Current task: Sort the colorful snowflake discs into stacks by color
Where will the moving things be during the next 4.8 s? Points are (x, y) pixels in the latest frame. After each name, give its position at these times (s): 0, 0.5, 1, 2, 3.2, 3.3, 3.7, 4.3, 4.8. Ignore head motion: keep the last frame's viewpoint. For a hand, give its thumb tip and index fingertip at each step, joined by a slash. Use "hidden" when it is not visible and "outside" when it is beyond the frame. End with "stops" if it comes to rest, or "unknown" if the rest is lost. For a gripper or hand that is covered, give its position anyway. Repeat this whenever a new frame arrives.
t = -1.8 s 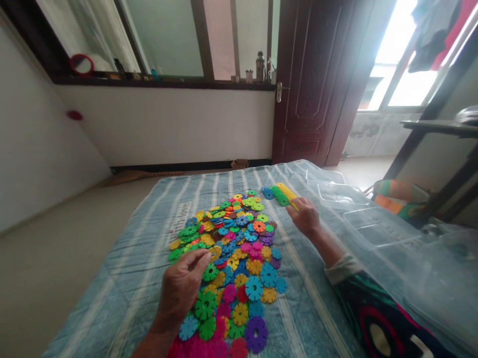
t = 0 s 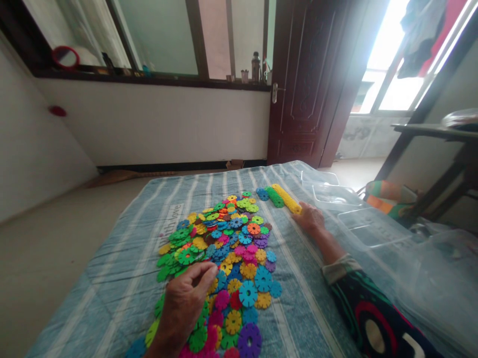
yellow snowflake disc: hidden hidden hidden hidden (218, 276) (216, 276) (253, 222) (295, 210) (299, 211)
left hand: (218, 268)/(219, 269) (218, 269)/(219, 270) (183, 260)/(186, 260) (190, 251)/(196, 246) (187, 252)/(190, 240) stops
right hand: (293, 214)/(297, 209) (294, 213)/(297, 209) (294, 216)/(299, 208) (269, 224)/(267, 224) (224, 280)/(225, 272) (223, 276)/(224, 274) (263, 214)/(262, 221) (296, 213)/(298, 213) (297, 216)/(299, 207)

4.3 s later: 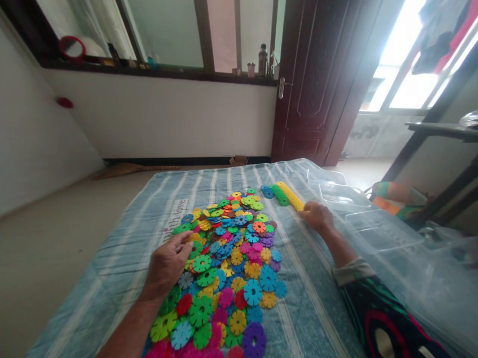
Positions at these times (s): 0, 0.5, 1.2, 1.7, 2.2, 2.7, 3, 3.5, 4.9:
green snowflake disc: hidden hidden hidden hidden hidden hidden (191, 261) (192, 256) (284, 199)
left hand: (192, 243)/(193, 234) (192, 244)/(193, 235) (191, 244)/(194, 242) (191, 250)/(195, 247) (192, 250)/(197, 249) (197, 250)/(200, 247) (206, 268)/(204, 260) (211, 257)/(209, 261) (209, 244)/(209, 250)
right hand: (301, 211)/(303, 211) (302, 215)/(304, 206) (303, 209)/(308, 205) (310, 207)/(310, 205) (285, 214)/(282, 216) (229, 273)/(230, 270) (233, 265)/(234, 269) (229, 262)/(229, 263) (288, 197)/(285, 199)

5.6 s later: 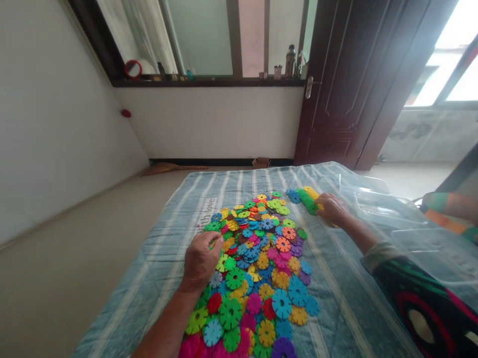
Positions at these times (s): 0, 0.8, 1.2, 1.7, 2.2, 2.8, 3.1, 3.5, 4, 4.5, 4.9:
green snowflake disc: hidden hidden hidden (263, 225) (293, 214) (315, 207) (313, 207) (313, 206) (319, 207) hidden hidden
dark green snowflake disc: hidden (214, 231) (226, 230) (246, 238) (245, 240) (246, 240) (246, 240) (246, 240) (262, 243) (298, 212) (316, 208)
left hand: (220, 237)/(221, 238) (213, 232)/(217, 227) (225, 232)/(226, 224) (245, 241)/(246, 230) (242, 240)/(243, 233) (242, 240)/(243, 234) (241, 240)/(242, 234) (242, 240)/(242, 234) (257, 247)/(254, 233) (256, 245)/(254, 237) (254, 246)/(254, 241)
right hand: (318, 212)/(314, 206) (287, 222)/(286, 224) (259, 233)/(257, 234) (269, 221)/(270, 228) unknown

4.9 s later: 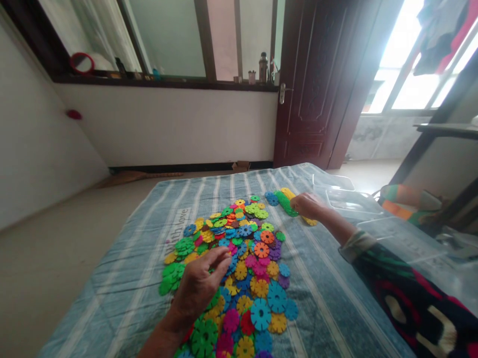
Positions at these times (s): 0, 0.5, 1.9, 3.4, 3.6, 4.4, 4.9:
dark green snowflake disc: hidden hidden (185, 275) (276, 221) (293, 210) stops
left hand: (230, 260)/(231, 254) (230, 261)/(231, 256) (179, 288)/(195, 273) (227, 258)/(225, 255) (223, 256)/(222, 256) (212, 253)/(208, 250) (211, 253)/(208, 252)
right hand: (298, 209)/(292, 210) (298, 211)/(293, 209) (256, 261)/(263, 270) (281, 218)/(278, 223) (296, 209)/(292, 211) (293, 218)/(291, 210) (293, 216)/(293, 209)

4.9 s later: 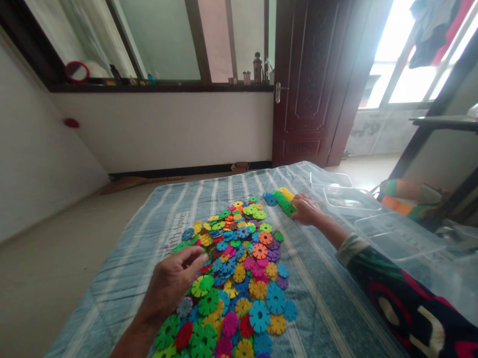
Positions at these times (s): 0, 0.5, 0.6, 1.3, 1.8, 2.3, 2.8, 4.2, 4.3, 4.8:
left hand: (209, 257)/(206, 256) (211, 259)/(210, 261) (212, 259)/(210, 261) (204, 258)/(201, 255) (208, 259)/(204, 258) (206, 258)/(203, 257) (191, 259)/(189, 257) (187, 264)/(186, 265) stops
right hand: (291, 216)/(291, 209) (291, 216)/(289, 208) (291, 216)/(289, 207) (293, 217)/(280, 208) (293, 217)/(281, 206) (293, 217)/(281, 205) (293, 221)/(290, 215) (287, 217)/(288, 206) stops

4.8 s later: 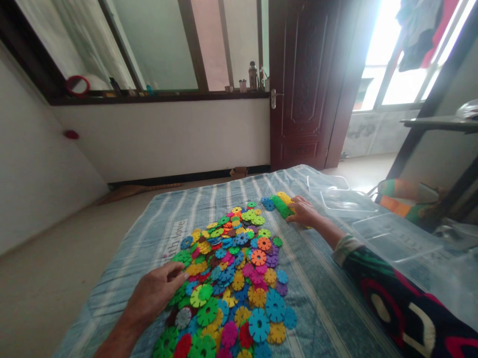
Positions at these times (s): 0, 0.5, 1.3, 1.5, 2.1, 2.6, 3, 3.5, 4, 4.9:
dark green snowflake disc: hidden hidden hidden hidden hidden (212, 272) (254, 292) (277, 246) (291, 215) (290, 216)
dark green snowflake disc: hidden hidden hidden hidden hidden hidden (247, 308) (248, 296) stops
left hand: (187, 274)/(186, 274) (177, 277)/(178, 279) (173, 305)/(184, 286) (171, 297)/(181, 292) (173, 296)/(179, 299) (209, 276)/(207, 285) (253, 297)/(247, 314) (250, 290)/(242, 305) (247, 287)/(243, 299) (247, 290)/(243, 298)
right hand: (287, 220)/(288, 211) (283, 228)/(283, 221) (281, 269)/(280, 273) (282, 267)/(281, 274) (281, 268)/(283, 277) (275, 272)/(271, 274) (261, 291)/(256, 287) (281, 245)/(281, 248) (293, 214)/(290, 216) (294, 220)/(289, 213)

